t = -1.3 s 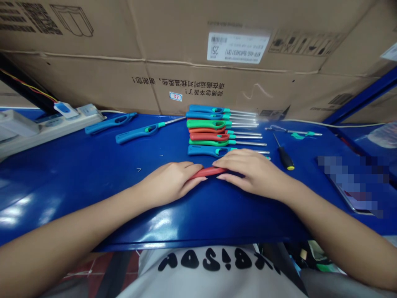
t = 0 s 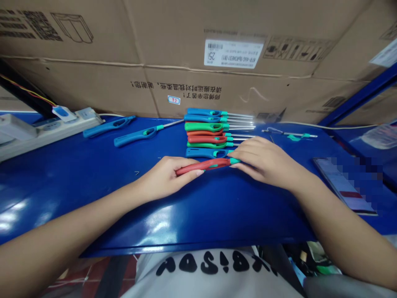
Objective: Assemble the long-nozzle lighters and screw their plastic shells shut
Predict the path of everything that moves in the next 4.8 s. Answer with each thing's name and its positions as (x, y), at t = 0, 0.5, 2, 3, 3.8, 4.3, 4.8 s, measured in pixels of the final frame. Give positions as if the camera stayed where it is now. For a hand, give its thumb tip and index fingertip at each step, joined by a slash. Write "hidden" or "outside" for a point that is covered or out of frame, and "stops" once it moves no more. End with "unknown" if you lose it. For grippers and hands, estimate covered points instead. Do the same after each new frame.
red long-nozzle lighter: (208, 165) (210, 174) (208, 175) (217, 179) (217, 180) (218, 175) (218, 175)
black and yellow screwdriver: (280, 157) (280, 157) (280, 157) (297, 139) (181, 146) (244, 129) (234, 136)
left hand: (203, 174)/(206, 168) (201, 183)/(201, 171) (204, 182)/(206, 171) (201, 189)/(206, 176) (203, 191)/(216, 180) (207, 184)/(209, 167) (202, 174)/(204, 175)
right hand: (233, 167)/(228, 160) (228, 173)/(230, 176) (218, 181)/(220, 182) (284, 144)/(291, 137) (188, 147)/(189, 145) (254, 113)/(246, 123) (241, 120)/(236, 132)

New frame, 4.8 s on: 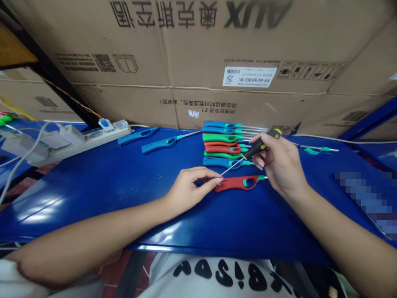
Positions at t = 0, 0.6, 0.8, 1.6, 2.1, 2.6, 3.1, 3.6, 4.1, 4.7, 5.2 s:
black and yellow screwdriver: (256, 147) (253, 147) (254, 147) (251, 149) (248, 154) (241, 157) (241, 150) (232, 157) (225, 157) stops
left hand: (221, 181)/(223, 181) (217, 167)/(219, 169) (215, 166)/(219, 168) (221, 183)/(223, 183) (225, 194)/(226, 194) (227, 197)/(227, 197) (221, 193)/(226, 178) (220, 192)/(221, 187) stops
right hand: (259, 133)/(254, 143) (257, 137)/(250, 143) (260, 135)/(253, 141) (253, 137)/(248, 144) (242, 155)/(240, 153) (233, 175)/(245, 133) (233, 166)/(245, 130) (230, 175)/(231, 139) (224, 166)/(215, 143) (215, 158)/(207, 148) (227, 148)/(209, 135)

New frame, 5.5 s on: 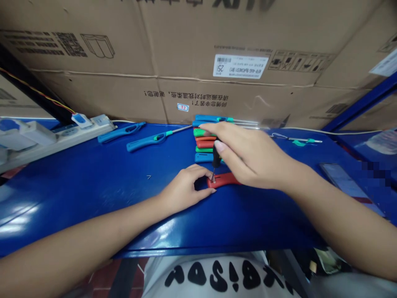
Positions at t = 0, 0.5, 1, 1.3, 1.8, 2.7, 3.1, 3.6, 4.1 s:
right hand: (216, 145)/(202, 131) (208, 157)/(198, 144) (214, 152)/(199, 136) (211, 154)/(202, 138) (213, 155)/(202, 141) (219, 156)/(204, 145) (215, 166)/(206, 157) (215, 158)/(208, 150) (222, 155)/(200, 143)

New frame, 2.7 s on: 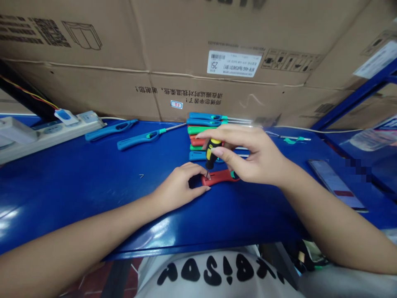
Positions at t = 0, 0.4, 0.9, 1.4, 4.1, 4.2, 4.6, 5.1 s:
red long-nozzle lighter: (221, 176) (220, 176) (221, 176) (222, 176) hidden (137, 134) (146, 132) (140, 137)
black and yellow screwdriver: (212, 154) (213, 154) (215, 153) (212, 153) (238, 147) (234, 146) (227, 152) (235, 149)
red long-nozzle lighter: (198, 142) (198, 142) (198, 142) (198, 142) (198, 142) (207, 137) (206, 137) (209, 140)
right hand: (212, 153)/(197, 142) (207, 163)/(199, 154) (207, 155)/(201, 147) (215, 152)/(193, 140) (224, 148)/(224, 142) (222, 148)/(222, 143) (230, 146)/(224, 149) (226, 150)/(225, 149)

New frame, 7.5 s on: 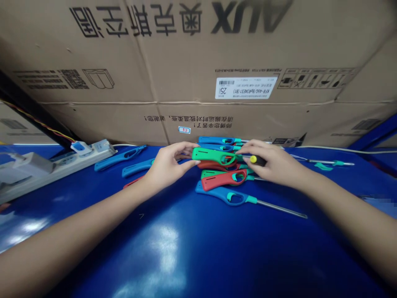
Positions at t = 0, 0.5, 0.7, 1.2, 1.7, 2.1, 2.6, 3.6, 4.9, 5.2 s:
black and yellow screwdriver: (259, 161) (244, 162) (244, 163) (253, 170) (263, 169) (242, 147) (237, 160) (238, 154) (262, 175) (273, 213)
red long-nozzle lighter: hidden (214, 153) (214, 153) (214, 153) (214, 153) (214, 153) (215, 154) (214, 158) (147, 149) (106, 178)
red long-nozzle lighter: (224, 179) (224, 179) (224, 179) (224, 179) (224, 179) (224, 179) (224, 179) (224, 179) (246, 213) (243, 211)
green long-nozzle lighter: (215, 156) (209, 170) (210, 175) (226, 190) (226, 190) (226, 190) (226, 190) (226, 190) (226, 190) (224, 196)
orange-red long-nozzle lighter: (216, 165) (215, 159) (216, 155) (222, 162) (228, 164) (230, 170) stops
blue long-nozzle lighter: (215, 148) (215, 148) (215, 148) (215, 148) (215, 148) (216, 147) (219, 144) (222, 148) (239, 150) (239, 150)
left hand: (202, 163)/(199, 148) (195, 184)/(192, 173) (195, 184)/(198, 171) (203, 170)/(207, 161) (200, 173)/(201, 164) (200, 157)/(197, 147) (206, 155)/(203, 147) (203, 162)/(201, 148) (130, 148)/(130, 138) (77, 181)/(82, 167)
right hand: (246, 160)/(236, 156) (240, 163)/(237, 163) (244, 161)/(240, 161) (251, 169)/(245, 168) (260, 172)/(253, 173) (231, 152)/(229, 146) (240, 153)/(234, 159) (238, 156)/(232, 151) (245, 190)/(235, 167) (256, 213)/(241, 197)

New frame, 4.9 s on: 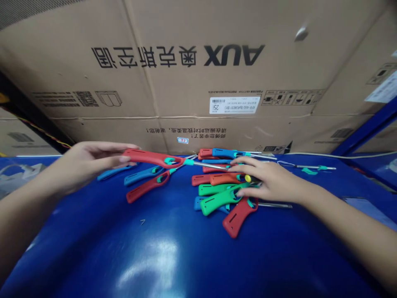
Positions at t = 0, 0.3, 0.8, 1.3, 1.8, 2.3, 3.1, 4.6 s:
black and yellow screwdriver: (252, 179) (263, 214) (246, 181) (244, 195) (173, 214) (164, 225) (243, 191) (249, 190)
red long-nozzle lighter: (152, 158) (119, 182) (197, 234) (222, 228) hidden hidden (226, 221) (226, 219)
red long-nozzle lighter: (240, 215) (238, 216) (224, 181) (227, 202) (234, 201) stops
green long-nozzle lighter: (220, 199) (219, 200) (221, 169) (221, 181) stops
left hand: (136, 157)/(135, 149) (91, 187)/(93, 175) (173, 243)/(178, 220) (219, 247)/(225, 222) (210, 227)/(221, 215) unknown
right hand: (238, 193)/(229, 173) (249, 215)/(235, 201) (232, 182)/(230, 173) (234, 198)/(231, 192) (162, 224)/(165, 214) (154, 232)/(156, 224) (254, 167)/(247, 182) (267, 165)/(254, 180)

